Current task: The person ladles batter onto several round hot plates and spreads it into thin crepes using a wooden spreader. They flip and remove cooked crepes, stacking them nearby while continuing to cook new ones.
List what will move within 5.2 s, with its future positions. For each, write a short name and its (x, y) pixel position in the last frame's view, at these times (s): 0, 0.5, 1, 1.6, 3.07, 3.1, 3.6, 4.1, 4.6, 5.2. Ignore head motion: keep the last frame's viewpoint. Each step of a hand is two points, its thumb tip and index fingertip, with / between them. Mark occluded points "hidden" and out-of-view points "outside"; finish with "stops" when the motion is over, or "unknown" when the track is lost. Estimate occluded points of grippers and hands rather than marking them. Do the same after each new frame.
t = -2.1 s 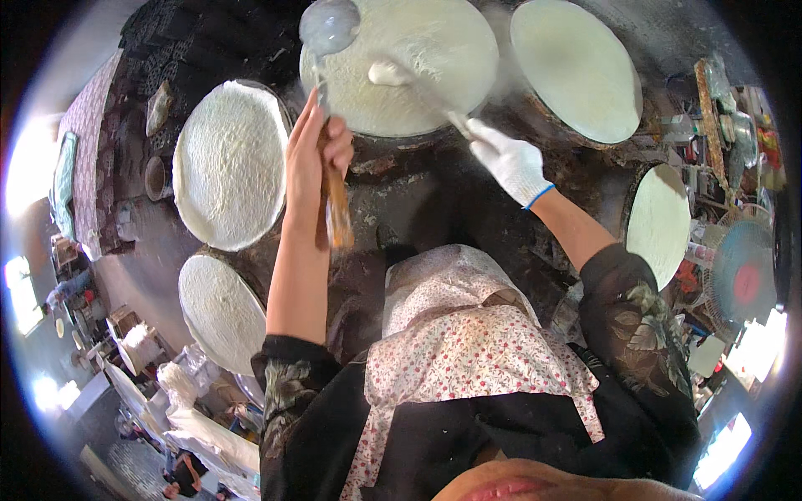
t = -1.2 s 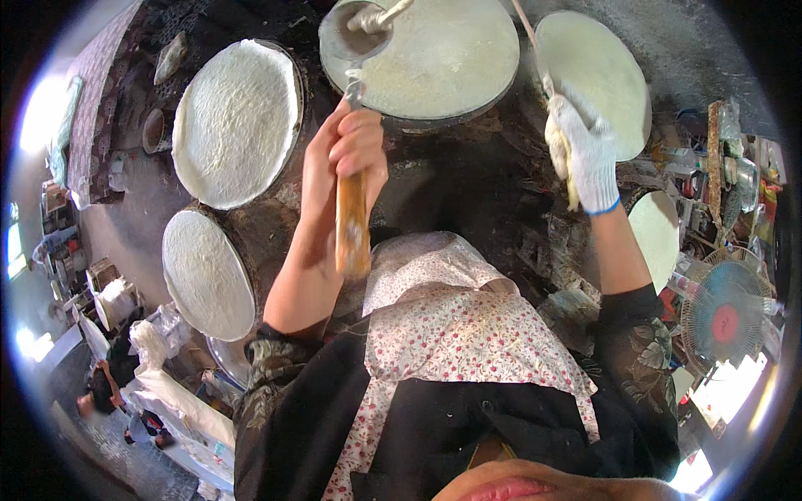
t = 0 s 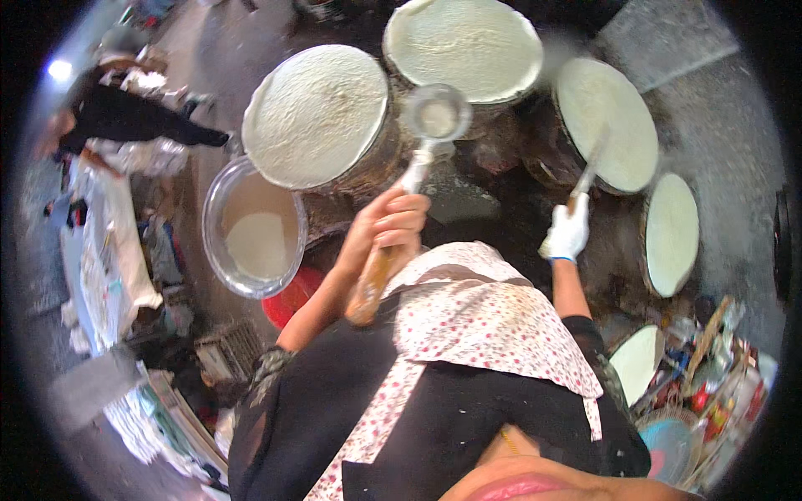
metal ladle with wooden handle: (415, 173) (303, 196) (328, 182) (327, 186) (237, 271) (238, 270) (256, 297) (229, 302) (257, 204) (486, 373)
long flat spreader with wooden handle: (589, 173) (480, 60) (448, 49) (458, 38) (252, 119) (246, 118) (263, 175) (271, 174) (450, 309) hidden
thin round crepe: (464, 48) (464, 48) (464, 48) (473, 51) (304, 138) (304, 138) (344, 140) (347, 142) (503, 253) (503, 493)
thin round crepe: (316, 116) (316, 116) (316, 116) (316, 116) hidden hidden hidden (349, 142) (504, 253) (503, 492)
left hand: (397, 179)/(386, 204) (287, 217)/(285, 235) (311, 209)/(318, 214) (312, 219)/(326, 203) (234, 293)/(242, 269) (235, 294)/(243, 270) (263, 324)/(264, 317) (232, 323)/(232, 315) (241, 224)/(256, 211) (464, 357)/(470, 381)
right hand: (561, 207)/(580, 193) (480, 133)/(483, 102) (461, 113)/(456, 74) (475, 96)/(472, 90) (296, 159)/(277, 136) (283, 148)/(267, 125) (279, 130)/(274, 128) (305, 98)/(294, 94) (544, 350)/(538, 339) outside

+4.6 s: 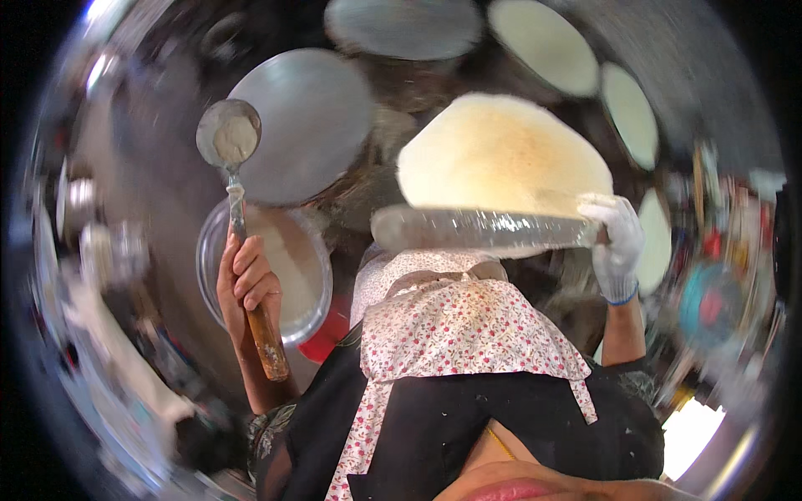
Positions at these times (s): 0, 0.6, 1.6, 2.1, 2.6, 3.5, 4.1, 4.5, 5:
metal ladle with wooden handle: (237, 210) (559, 268) (345, 310) (233, 320) (205, 339) (97, 417) (136, 446) (63, 346) (143, 7)
long flat spreader with wooden handle: (489, 229) hidden (495, 357) (466, 190) (170, 309) (103, 394) (75, 389) (65, 208) outside
thin round crepe: (504, 163) (605, 405) (517, 408) hidden hidden hidden hidden hidden hidden
thin round crepe: (504, 163) (605, 405) (517, 408) hidden hidden hidden hidden hidden hidden
left hand: (226, 242)/(239, 217) (535, 257)/(551, 280) (277, 308)/(352, 310) (221, 348)/(232, 295) (204, 339)/(198, 332) (98, 422)/(108, 435) (147, 453)/(157, 471) (75, 355)/(79, 356) (137, 11)/(139, 8)
right hand: (594, 222)/(587, 209) (640, 450)/(639, 448) (461, 401)/(476, 401) (458, 291)/(487, 238) (198, 313)/(197, 300) (128, 399)/(112, 384) (114, 390)/(94, 376) (109, 242)/(101, 211) outside

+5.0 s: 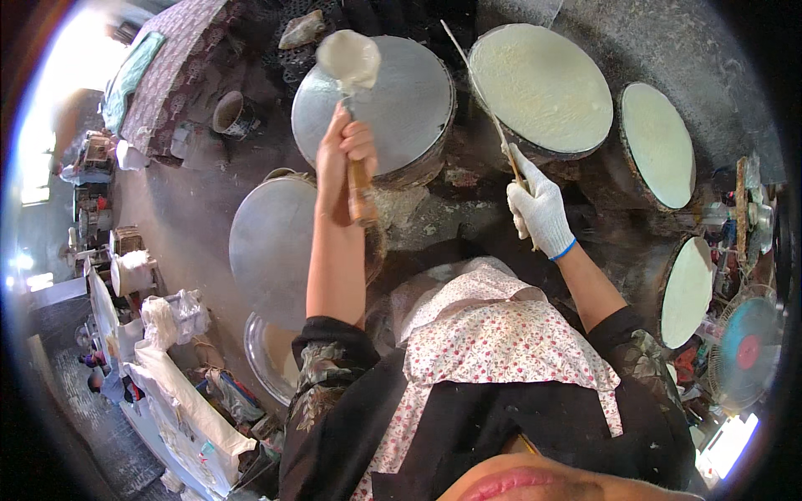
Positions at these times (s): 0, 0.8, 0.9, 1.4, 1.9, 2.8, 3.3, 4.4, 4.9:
metal ladle with wooden handle: (348, 110) (344, 73) (293, 63) (273, 126) (324, 192) (334, 213) (350, 213) (359, 243) (311, 186)
long flat spreader with wooden handle: (489, 110) (449, 111) (433, 100) (444, 100) (414, 89) (414, 75) (363, 103) (361, 124) (391, 135)
left hand: (337, 107)/(346, 112) (356, 82)/(343, 60) (310, 71)/(292, 55) (278, 156)/(269, 124) (329, 223)/(327, 201) (348, 246)/(332, 222) (368, 241)/(346, 219) (379, 265)/(355, 250) (330, 203)/(312, 191)
right hand: (513, 188)/(509, 151) (454, 166)/(463, 148) (440, 150)/(445, 133) (444, 136)/(454, 122) (434, 129)/(436, 118) (430, 108)/(434, 96) (415, 121)/(402, 112) (424, 125)/(410, 122) (446, 118)/(429, 116)

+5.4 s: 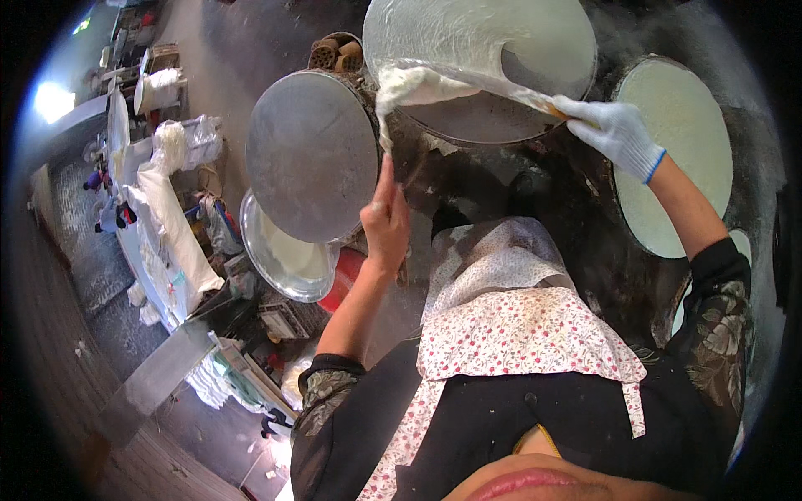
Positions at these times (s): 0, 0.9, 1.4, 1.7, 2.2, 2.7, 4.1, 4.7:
metal ladle with wooden handle: (386, 148) (198, 227) (249, 226) (280, 230) (309, 254) (338, 238) (416, 104) (344, 191)
long flat spreader with wooden handle: (482, 83) (454, 85) (439, 98) (501, 100) (445, 153) (543, 109) (530, 97) (566, 100)
left hand: (396, 187)/(385, 153) (232, 262)/(239, 239) (263, 256)/(281, 248) (292, 259)/(310, 258) (327, 283)/(341, 284) (355, 271)/(368, 281) (411, 111)/(426, 105) (326, 208)/(355, 183)
right hand: (572, 126)/(558, 104) (436, 157)/(457, 125) (440, 154)/(450, 119) (487, 174)/(503, 146) (485, 186)/(480, 151) (541, 160)/(547, 130) (545, 154)/(552, 130) (559, 169)/(569, 147)

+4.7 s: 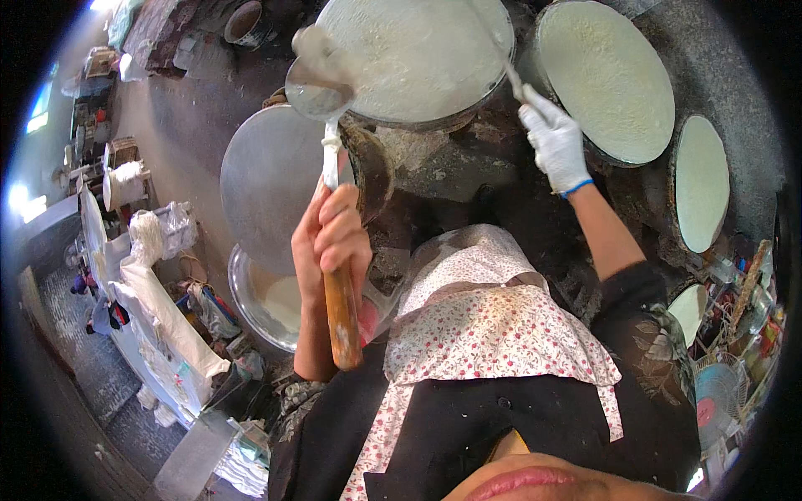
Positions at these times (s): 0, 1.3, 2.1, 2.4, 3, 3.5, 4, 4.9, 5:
metal ladle with wooden handle: (332, 163) (307, 162) (258, 279) (260, 289) (263, 299) (267, 300) (279, 299) (297, 303) (297, 304)
long flat spreader with wooden handle: (501, 53) (383, 175) (318, 166) (298, 167) (276, 170) (306, 138) (262, 187) (274, 160) (266, 157)
left hand: (318, 187)/(342, 151) (318, 188)/(307, 163) (277, 301)/(263, 283) (280, 313)/(264, 295) (285, 325)/(266, 308) (292, 324)/(271, 307) (306, 323)/(284, 307) (324, 322)/(302, 309) (325, 322)/(303, 309)
right hand: (519, 109)/(520, 93) (408, 252)/(417, 224) (346, 214)/(355, 191) (339, 212)/(341, 189) (327, 204)/(323, 183) (326, 190)/(325, 169) (312, 199)/(305, 183) (309, 194)/(305, 181) (308, 189)/(303, 176)

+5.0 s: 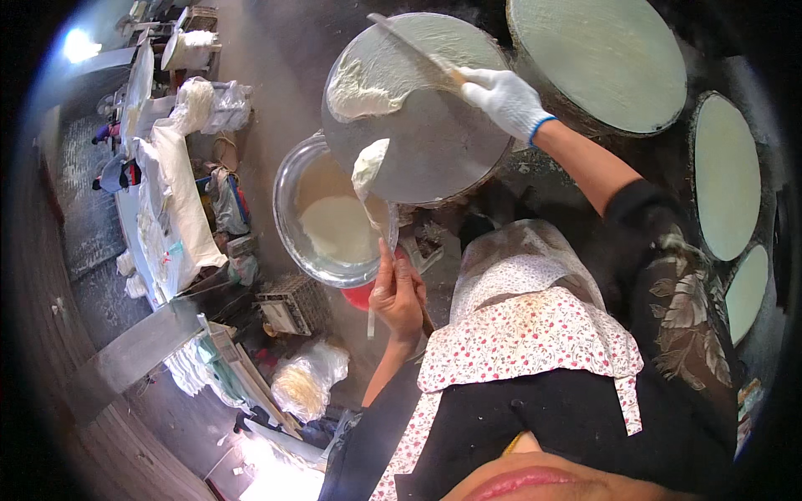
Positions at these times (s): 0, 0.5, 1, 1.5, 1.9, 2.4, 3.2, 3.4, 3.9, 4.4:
metal ladle with wooden handle: (376, 229) (381, 238) (369, 250) (330, 178) (368, 233) (233, 298) (309, 287) (317, 285) (339, 280) (357, 290)
long flat spreader with wooden handle: (420, 58) (388, 121) (402, 143) (414, 112) (432, 164) (321, 171) (403, 179) (399, 190) (454, 165) (474, 150)
left hand: (401, 264)/(380, 238) (406, 269)/(384, 246) (388, 270)/(369, 249) (354, 200)/(336, 183) (388, 261)/(372, 239) (271, 328)/(241, 297) (322, 315)/(310, 294) (328, 312)/(317, 290) (353, 315)/(340, 290) (375, 322)/(358, 296)
right hand: (453, 113)/(446, 99) (454, 137)/(442, 123) (452, 142)/(442, 130) (478, 134)/(463, 116) (512, 180)/(495, 164) (365, 215)/(349, 182) (415, 228)/(414, 197) (426, 233)/(425, 204) (475, 227)/(478, 201) (503, 195)/(498, 169)

